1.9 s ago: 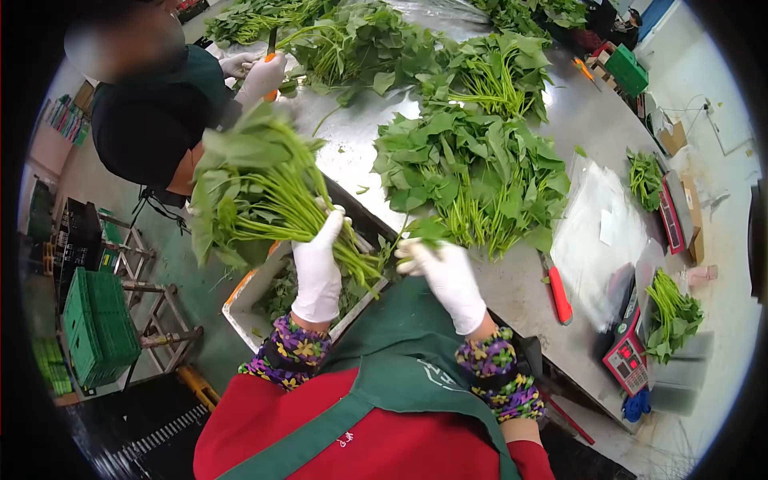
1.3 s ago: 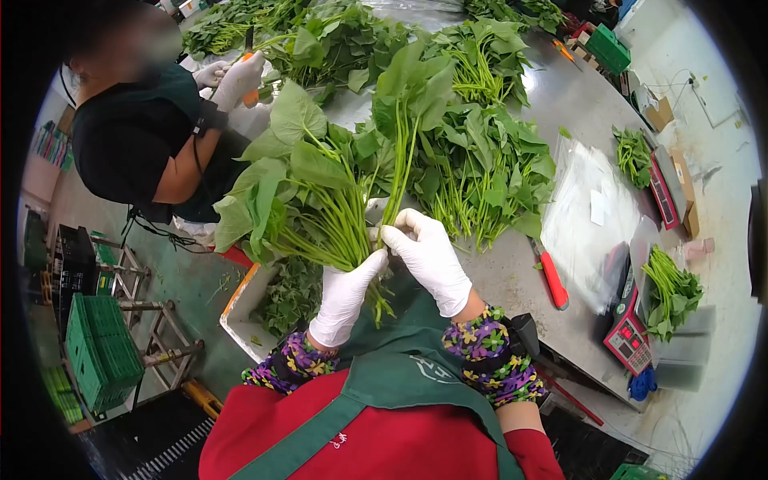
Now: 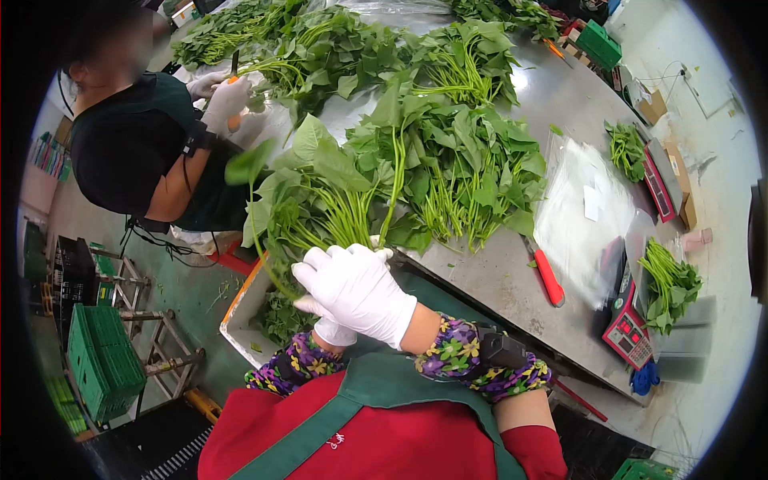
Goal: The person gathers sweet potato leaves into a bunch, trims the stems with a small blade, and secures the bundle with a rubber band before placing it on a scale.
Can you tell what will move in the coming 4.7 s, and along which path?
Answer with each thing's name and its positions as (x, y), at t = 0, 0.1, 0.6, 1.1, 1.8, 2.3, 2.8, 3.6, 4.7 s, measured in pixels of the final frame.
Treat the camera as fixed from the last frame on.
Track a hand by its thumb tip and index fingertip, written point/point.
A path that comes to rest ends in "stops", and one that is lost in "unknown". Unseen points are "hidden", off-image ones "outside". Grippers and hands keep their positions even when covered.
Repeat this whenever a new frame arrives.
bunch of sweet potato leaves: (334, 204) (333, 206) (338, 209) (348, 209) (319, 207) (319, 210) (306, 222) (310, 210) (308, 214)
left hand: (333, 272)/(346, 267) (350, 257)/(360, 248) (377, 254)/(382, 242) (369, 254)/(378, 243) (374, 251)/(369, 239) (376, 255)/(369, 242) (359, 243)/(358, 236) (342, 231)/(346, 219) (354, 249)/(353, 228)
right hand: (312, 285)/(321, 272) (330, 273)/(335, 259) (390, 229)/(388, 234) (392, 229)/(378, 225) (373, 241)/(380, 242) (387, 237)/(391, 237) (398, 230)/(401, 228) (394, 257)/(388, 257) (364, 282)/(364, 273)

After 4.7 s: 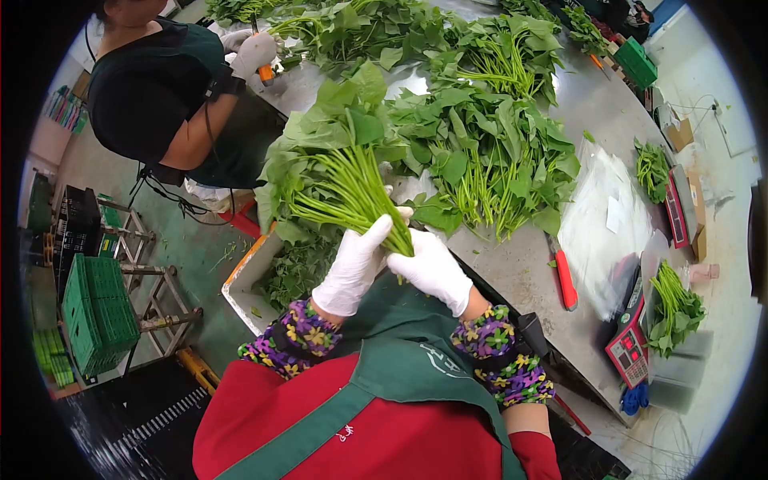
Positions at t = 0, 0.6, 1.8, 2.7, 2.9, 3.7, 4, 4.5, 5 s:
bunch of sweet potato leaves: (342, 178) (308, 240) (310, 298) (293, 311) (291, 314) (298, 308) (309, 309) (306, 302) (283, 245)
red-handled knife: (562, 272) (562, 272) (359, 275) (335, 268) (340, 264) (369, 255) (341, 257) (391, 239) (567, 282)
left hand: (389, 220)/(388, 199) (361, 271)/(375, 246) (328, 267)/(320, 275) (310, 290)/(307, 296) (308, 295)/(303, 299) (308, 273)/(305, 267) (324, 280)/(323, 268) (320, 268)/(310, 255) (348, 266)/(353, 249)
right hand: (391, 257)/(391, 247) (384, 285)/(394, 270) (363, 279)/(365, 270) (338, 274)/(344, 268) (343, 269)/(350, 263) (362, 259)/(368, 254) (326, 265)/(325, 246) (368, 258)/(374, 259) (558, 285)/(573, 275)

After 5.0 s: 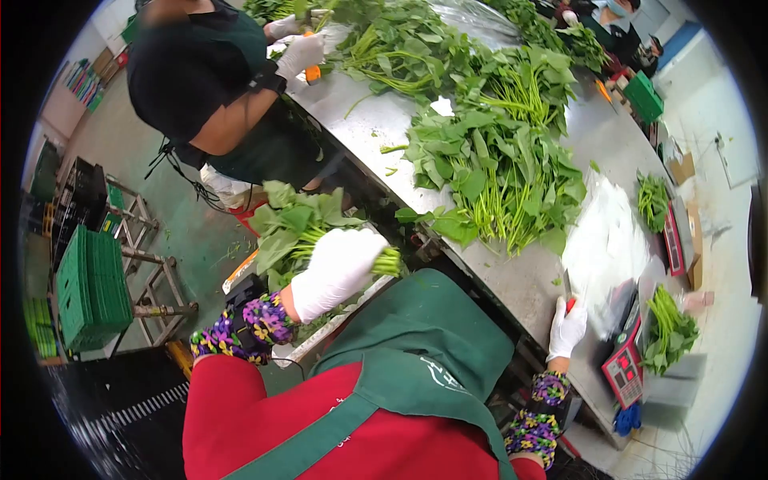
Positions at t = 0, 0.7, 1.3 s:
bunch of sweet potato leaves: (310, 238) (381, 231) (410, 244)
left hand: (371, 266)/(379, 248) (448, 276)/(449, 269) (434, 274)/(451, 265)
right hand: (561, 302)/(575, 293) (452, 287)/(476, 247) (462, 282)/(464, 279)

